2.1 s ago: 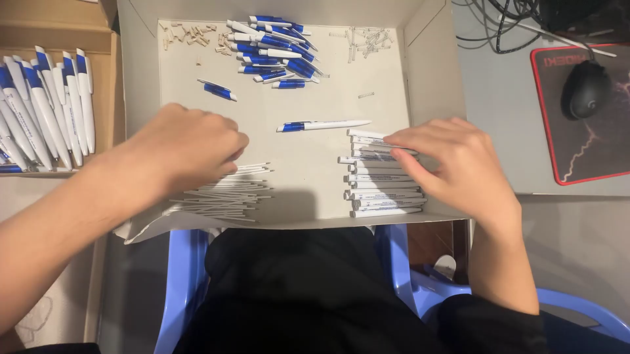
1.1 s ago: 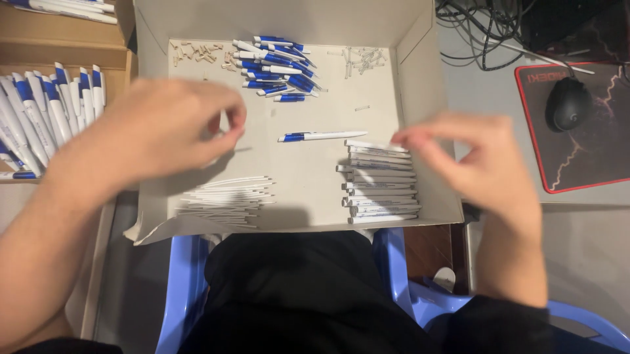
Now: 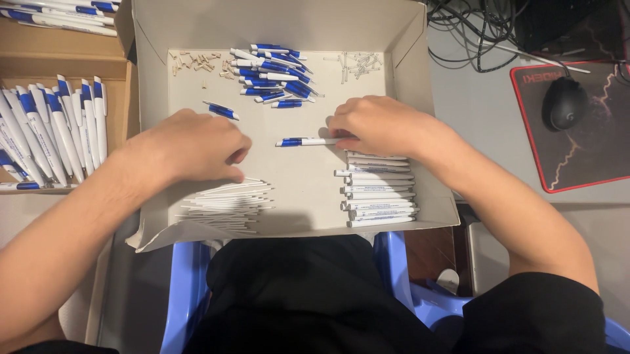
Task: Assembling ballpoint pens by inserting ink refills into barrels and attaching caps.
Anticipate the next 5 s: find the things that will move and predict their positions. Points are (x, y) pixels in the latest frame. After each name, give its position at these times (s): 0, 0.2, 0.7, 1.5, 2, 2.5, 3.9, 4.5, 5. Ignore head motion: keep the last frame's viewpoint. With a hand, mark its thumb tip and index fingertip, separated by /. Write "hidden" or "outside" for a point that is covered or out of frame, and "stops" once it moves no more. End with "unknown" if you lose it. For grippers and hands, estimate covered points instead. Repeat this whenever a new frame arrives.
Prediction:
white pen with blue cap: (319, 142) (319, 143) (316, 132) (313, 131) (317, 130) stops
left hand: (235, 179)/(227, 166) (260, 159)/(256, 142) (280, 144)/(285, 127) (281, 144)/(287, 131) (286, 149)/(293, 128) (289, 153)/(291, 130) (281, 133)/(290, 121) (282, 134)/(286, 123) (280, 135)/(294, 120)
right hand: (339, 146)/(337, 139) (341, 141)/(338, 137) (335, 134)/(337, 129) (355, 136)/(342, 131) (363, 128)/(354, 130) (366, 126)/(356, 130) (367, 125)/(363, 139) (358, 135)/(355, 128) (362, 131)/(362, 154)

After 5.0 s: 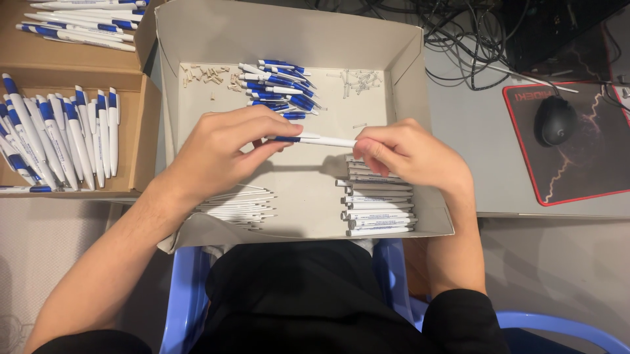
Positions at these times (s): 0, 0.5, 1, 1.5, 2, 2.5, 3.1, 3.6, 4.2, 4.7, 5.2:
white pen with blue cap: (323, 141) (332, 138) (354, 125) (364, 118) (373, 104) (373, 119) (372, 114) (369, 113) (363, 103) (368, 88) (347, 107)
left hand: (285, 145)/(298, 131) (296, 136)/(301, 123) (338, 104)/(347, 88) (344, 91)/(355, 70) (361, 72)/(372, 45) (364, 84)/(381, 67) (359, 80)/(373, 65) (349, 78)/(362, 63) (326, 86)/(339, 36) unknown
right hand: (362, 143)/(362, 164) (363, 147)/(366, 171) (365, 154)/(364, 171) (361, 147)/(366, 155) (367, 149)/(346, 125) (372, 147)/(354, 160) (363, 143)/(353, 146) (366, 139)/(354, 143) (370, 133)/(352, 132) (381, 120)/(375, 115) (363, 122)/(356, 123)

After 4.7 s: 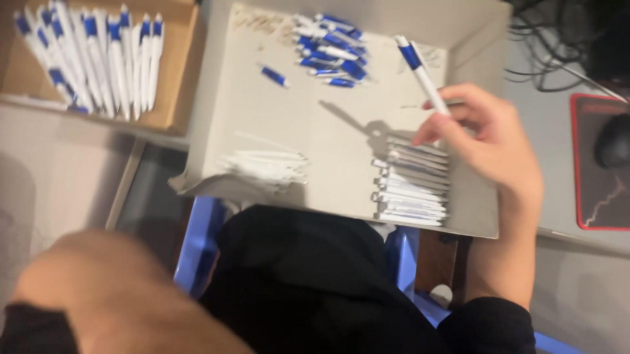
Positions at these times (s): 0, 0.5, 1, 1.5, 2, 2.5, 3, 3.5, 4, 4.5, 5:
white pen with blue cap: (425, 81) (398, 98) (373, 135) (329, 135) (85, 64) (157, 106) (166, 95) stops
thin white ink refill: hidden hidden hidden hidden (263, 164) (263, 164) (263, 164) (263, 164) (267, 165) (284, 143) (282, 142)
right hand: (431, 117)/(425, 110) (411, 116)/(402, 117) (403, 143)/(389, 150) (421, 150)/(384, 138) (395, 157)/(384, 145) (398, 156)/(388, 147) (398, 157)/(388, 147) (399, 159)/(389, 147) (395, 160)/(384, 148) (417, 95)/(409, 93) (413, 125)/(406, 122)

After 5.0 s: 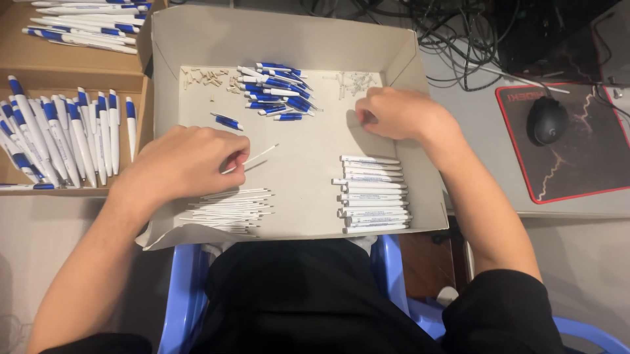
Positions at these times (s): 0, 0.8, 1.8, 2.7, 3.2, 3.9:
thin white ink refill: (250, 159) (252, 167) (236, 187) (236, 187) (236, 187) hidden
white printed pen barrel: (31, 126) (31, 126) hidden (50, 131) (143, 76) (323, 148)
blue pen cap with white clip: (16, 87) (16, 87) hidden (35, 91) (99, 107) (270, 152)
left hand: (243, 170)/(225, 176) (232, 171)/(225, 180) (61, 95)/(30, 97) (47, 99)/(31, 101) (78, 29)/(88, 41) (288, 166)/(283, 144)
right hand: (373, 127)/(366, 125) (371, 133)/(367, 135) (355, 127)/(354, 134) (358, 127)/(355, 132) (368, 79)/(359, 88) (347, 152)/(338, 154)

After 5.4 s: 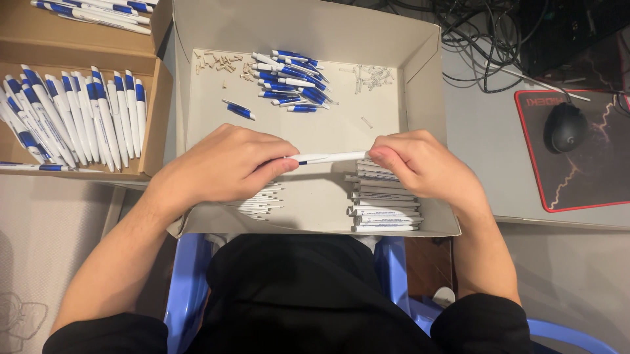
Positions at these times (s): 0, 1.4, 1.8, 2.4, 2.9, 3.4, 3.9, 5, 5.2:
left hand: (292, 161)/(299, 168) (294, 161)/(311, 146) (288, 163)/(305, 148) (275, 158)/(296, 141) stops
right hand: (377, 145)/(385, 170) (361, 162)/(358, 173) (370, 155)/(361, 167) (378, 153)/(369, 168) (382, 152)/(372, 163) (384, 152)/(377, 164) (383, 157)/(375, 158) (380, 151)/(376, 167) (381, 160)/(374, 157)

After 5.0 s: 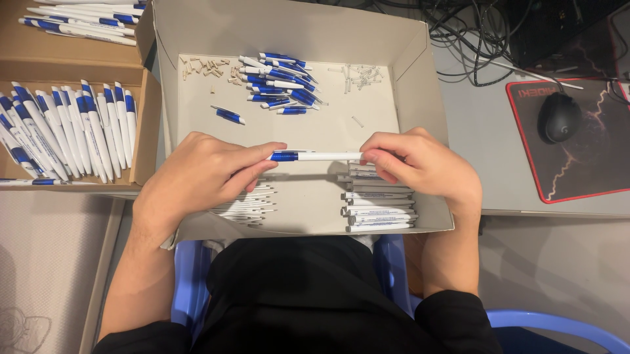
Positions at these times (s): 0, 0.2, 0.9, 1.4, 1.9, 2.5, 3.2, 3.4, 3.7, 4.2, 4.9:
white printed pen barrel: (337, 155) (340, 153) (339, 155) (341, 157) (344, 156) (350, 143) (399, 100) (372, 110) (364, 120) (363, 122) (367, 119)
blue pen cap with white clip: (285, 155) (286, 154) (286, 156) (287, 156) (287, 162) (267, 129) (239, 122) (255, 79) (274, 70) hidden hidden
left hand: (267, 162)/(287, 145) (266, 163)/(287, 145) (267, 165)/(286, 146) (268, 164)/(286, 147) (267, 155)/(251, 184) (250, 134)/(269, 121) (227, 118)/(241, 113) (238, 87)/(243, 73) (264, 72)/(267, 64) (270, 74)/(269, 66) (291, 151)/(295, 160)
right hand: (370, 151)/(367, 167) (371, 159)/(364, 157) (368, 157)/(362, 164) (369, 159)/(361, 160) (369, 162)/(364, 155) (374, 151)/(369, 152) (414, 123)/(413, 123) (391, 132)/(392, 132) (387, 139)/(386, 140) stops

